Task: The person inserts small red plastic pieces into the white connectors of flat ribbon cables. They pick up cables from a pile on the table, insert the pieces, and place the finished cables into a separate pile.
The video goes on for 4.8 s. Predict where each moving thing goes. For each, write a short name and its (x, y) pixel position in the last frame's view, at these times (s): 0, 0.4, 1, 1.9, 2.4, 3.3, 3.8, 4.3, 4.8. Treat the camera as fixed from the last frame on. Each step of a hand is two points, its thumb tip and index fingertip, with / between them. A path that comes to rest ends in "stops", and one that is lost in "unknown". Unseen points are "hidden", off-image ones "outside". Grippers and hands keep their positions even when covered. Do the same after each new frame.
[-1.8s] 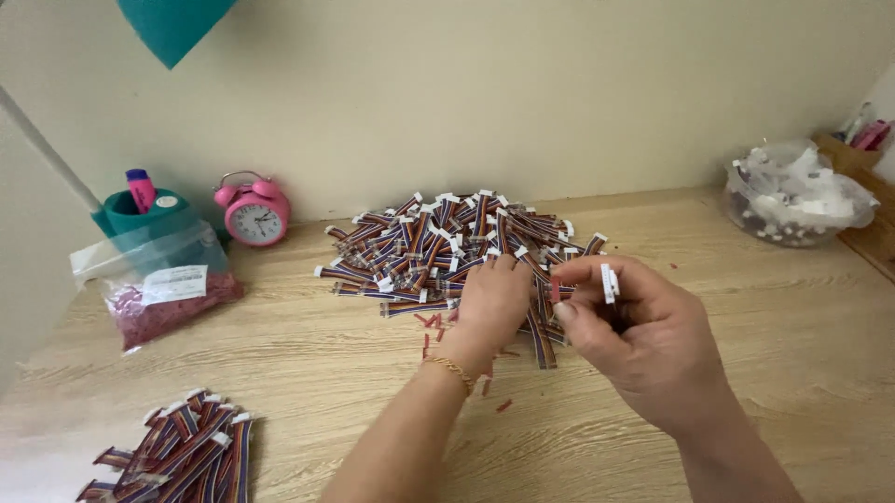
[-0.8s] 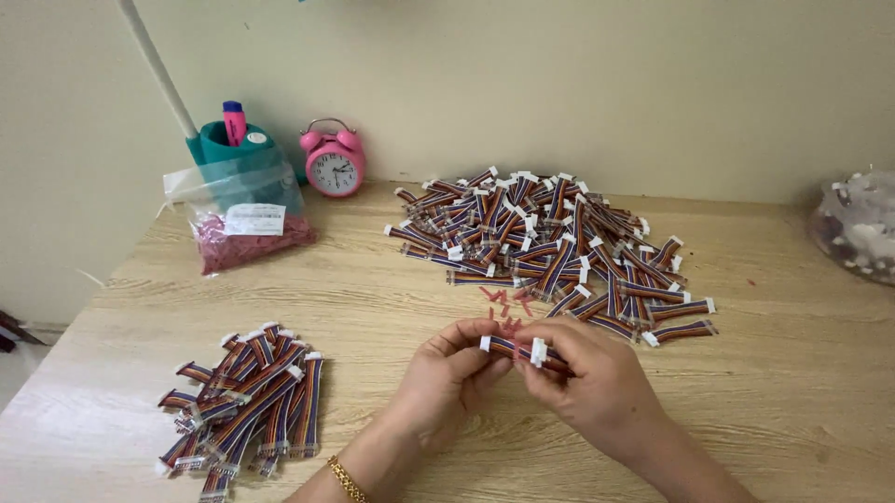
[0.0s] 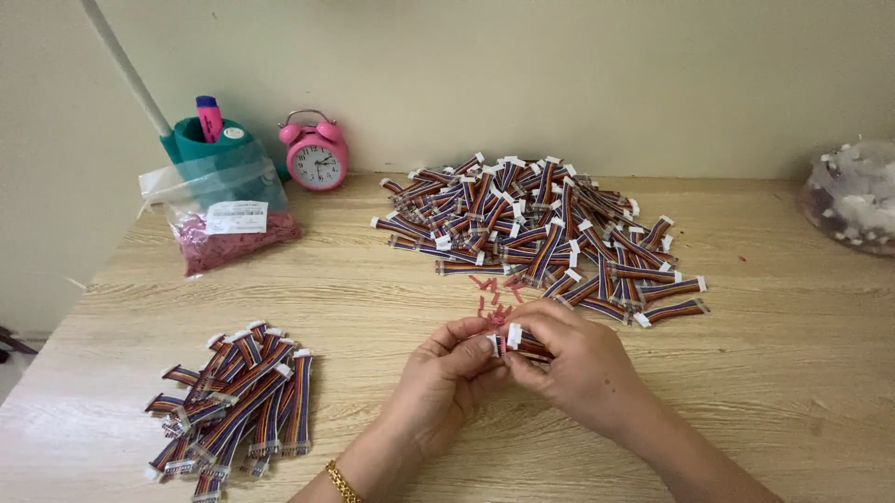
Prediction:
striped ribbon cable: (512, 348) (509, 353) (514, 359) (507, 353) (503, 349) (503, 343) (527, 379) (510, 344) (512, 343)
left hand: (487, 343)/(481, 328) (489, 348)/(480, 326) (489, 352)/(478, 332) (488, 347)/(472, 332) (484, 345)/(468, 336) (493, 347)/(487, 332) (504, 369)/(494, 362) (494, 347)/(487, 333) (484, 342)/(472, 329)
right hand: (510, 358)/(505, 324) (511, 362)/(507, 331) (507, 364)/(504, 343) (506, 365)/(495, 342) (501, 363)/(493, 339) (501, 359)/(500, 330) (504, 381)/(500, 356) (504, 360)/(504, 341) (497, 348)/(498, 328)

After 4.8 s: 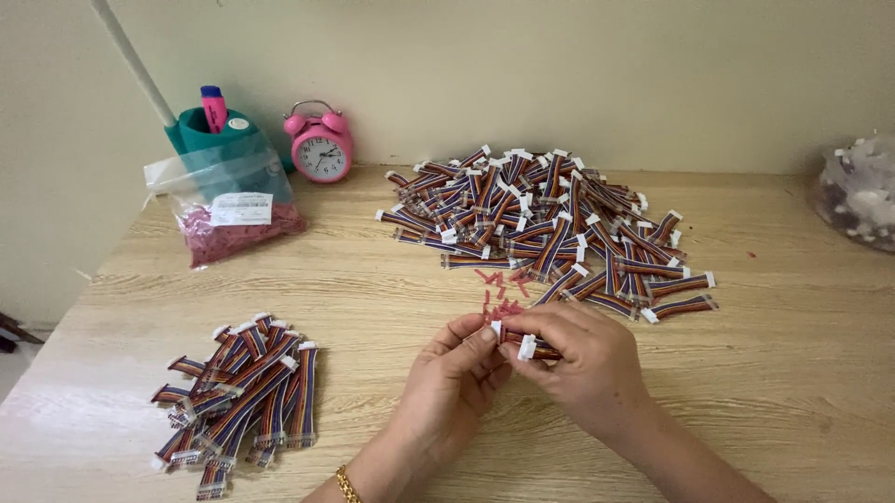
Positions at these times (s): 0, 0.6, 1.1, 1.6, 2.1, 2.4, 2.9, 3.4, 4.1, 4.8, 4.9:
ribbon cable with wide white connector: (544, 351) (552, 353) (548, 341) (531, 342) (518, 346) (515, 349) (515, 351) (619, 259) (592, 297) (670, 257) (651, 265)
striped ribbon cable: (517, 337) (518, 335) (516, 331) (507, 329) (508, 337) (505, 340) (504, 343) (395, 334) (318, 386) stops
striped ribbon cable: hidden hidden hidden hidden hidden hidden hidden hidden hidden (618, 250) (582, 272)
left hand: (489, 335)/(477, 322) (493, 336)/(482, 323) (489, 330)/(491, 309) (483, 327)/(485, 306) (502, 341)/(508, 323) (498, 342)/(504, 326) (498, 346)/(505, 331) (391, 282)/(407, 263) (372, 303)/(358, 281) (491, 333)/(494, 303) (494, 333)/(494, 302)
right hand: (502, 342)/(504, 322) (506, 348)/(505, 326) (508, 355)/(507, 304) (524, 349)/(533, 369) (524, 349)/(532, 359) (516, 351)/(526, 360) (519, 354)/(524, 366) (618, 271)/(607, 272) (573, 310)/(570, 279) (641, 243)/(641, 250) (615, 259)/(607, 272)

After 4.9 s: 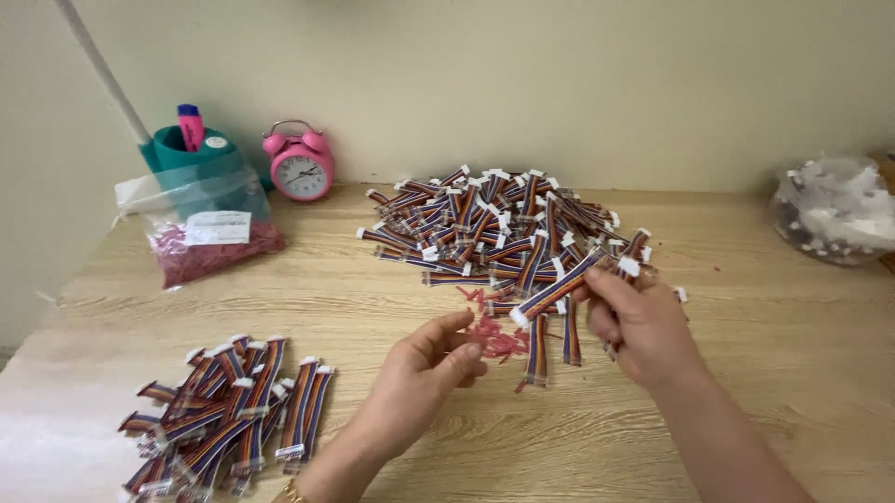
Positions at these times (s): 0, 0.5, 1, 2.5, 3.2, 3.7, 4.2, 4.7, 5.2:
ribbon cable with wide white connector: (624, 281) (574, 312) (524, 347) (546, 359) (543, 349) (532, 365) (526, 372) (533, 364) (528, 364)
striped ribbon cable: (559, 288) (513, 316) (458, 285) (503, 315) (505, 357) (495, 362) (487, 371) (496, 367) (498, 362)
small red plastic piece: hidden hidden hidden (489, 368) (494, 348) hidden hidden hidden (494, 362)
left hand: (475, 350)/(475, 319) (467, 340)/(469, 332) (411, 309)/(418, 301) (450, 330)/(453, 319) (495, 363)/(501, 352) (487, 357)/(488, 353) (483, 349)/(486, 363) (485, 359)/(488, 359) (479, 363)/(471, 336)
right hand: (590, 275)/(583, 288) (543, 304)/(542, 312) (516, 360)/(512, 348) (504, 372)/(492, 368) (505, 356)/(499, 348) (498, 368)/(481, 341) (489, 370)/(485, 343) (496, 371)/(492, 347) (504, 379)/(496, 349)

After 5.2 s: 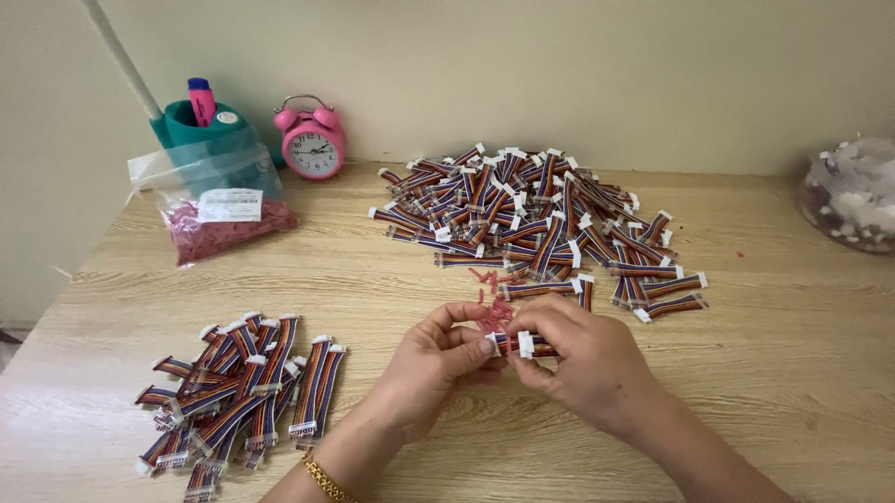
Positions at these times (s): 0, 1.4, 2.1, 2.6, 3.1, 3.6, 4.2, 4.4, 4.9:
ribbon cable with wide white connector: (543, 347) (560, 324) (513, 346) (514, 347) (517, 345) (529, 331) (519, 338) (602, 276) (590, 291)
striped ribbon cable: (512, 344) (513, 325) (503, 338) (504, 339) (504, 340) (507, 329) (504, 331) (414, 313) (309, 379)
left hand: (492, 345)/(484, 317) (472, 326)/(476, 311) (491, 342)/(499, 329) (495, 344)/(501, 331) (498, 346)/(503, 333) (481, 330)/(493, 316) (495, 335)/(505, 322) (380, 285)/(397, 266) (330, 295)/(322, 281)
right hand: (518, 361)/(510, 331) (540, 336)/(532, 315) (516, 346)/(521, 352) (520, 345)/(520, 352) (523, 343)/(521, 348) (535, 331)/(530, 337) (525, 343)/(519, 351) (605, 290)/(596, 274) (578, 302)/(573, 276)

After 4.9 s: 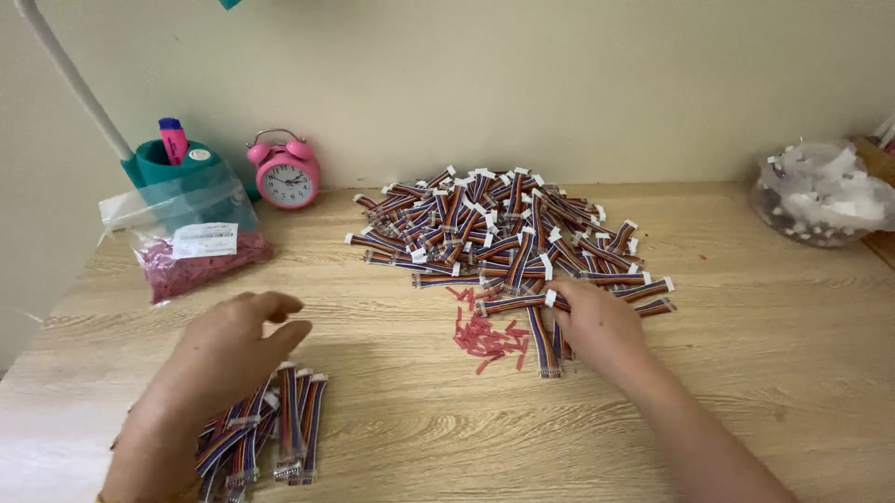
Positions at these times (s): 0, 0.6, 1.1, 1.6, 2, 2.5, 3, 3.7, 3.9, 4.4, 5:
ribbon cable with wide white connector: (562, 302) (569, 301) (520, 339) (540, 323) (533, 333) (516, 358) (493, 369) (535, 331) (534, 331) (518, 346) (515, 358)
striped ribbon cable: (515, 302) (514, 293) (439, 315) (500, 321) (481, 336) (449, 315) (454, 325) (445, 370) (475, 399) (491, 399) (485, 386)
left hand: (307, 323)/(299, 310) (464, 362)/(474, 335) (470, 350)/(481, 348) (442, 331)/(473, 336) (431, 332)/(436, 314) (398, 311)/(411, 299) (404, 314)/(415, 303) (416, 329)/(429, 320) (450, 348)/(465, 339) (464, 351)/(474, 350) (463, 348)/(462, 357)
right hand: (552, 313)/(546, 288) (541, 311)/(545, 298) (483, 344)/(485, 359) (504, 333)/(501, 319) (524, 346)/(486, 310) (502, 362)/(488, 352) (500, 377)/(478, 351) (501, 335)/(504, 343) (496, 344)/(484, 332) (481, 356)/(474, 344) (471, 357)/(470, 344)

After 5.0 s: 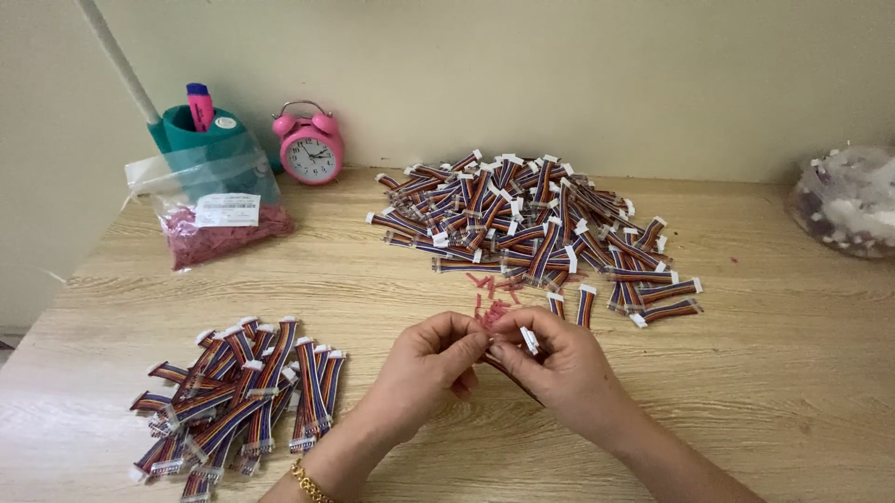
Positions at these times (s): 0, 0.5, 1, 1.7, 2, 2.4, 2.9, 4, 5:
ribbon cable with wide white connector: (538, 351) (533, 358) (530, 364) (544, 352) (532, 354) (533, 360) (536, 363) (509, 347) (510, 361)
striped ribbon cable: (512, 377) (520, 391) (532, 400) (501, 340) (504, 350) (504, 352) (502, 352) (492, 338) (503, 353)
left hand: (484, 336)/(483, 345) (487, 343)/(487, 351) (489, 348)/(488, 356) (472, 331)/(476, 321) (484, 341)/(483, 324) (485, 346)/(483, 326) (487, 346)/(486, 330) (473, 337)/(478, 327) (489, 355)/(499, 347)
right hand: (493, 346)/(493, 333) (497, 361)/(484, 335) (494, 371)/(487, 340) (497, 346)/(508, 324) (494, 355)/(499, 332) (493, 360)/(493, 339) (494, 364)/(494, 340) (507, 355)/(530, 370) (515, 365)/(540, 385)

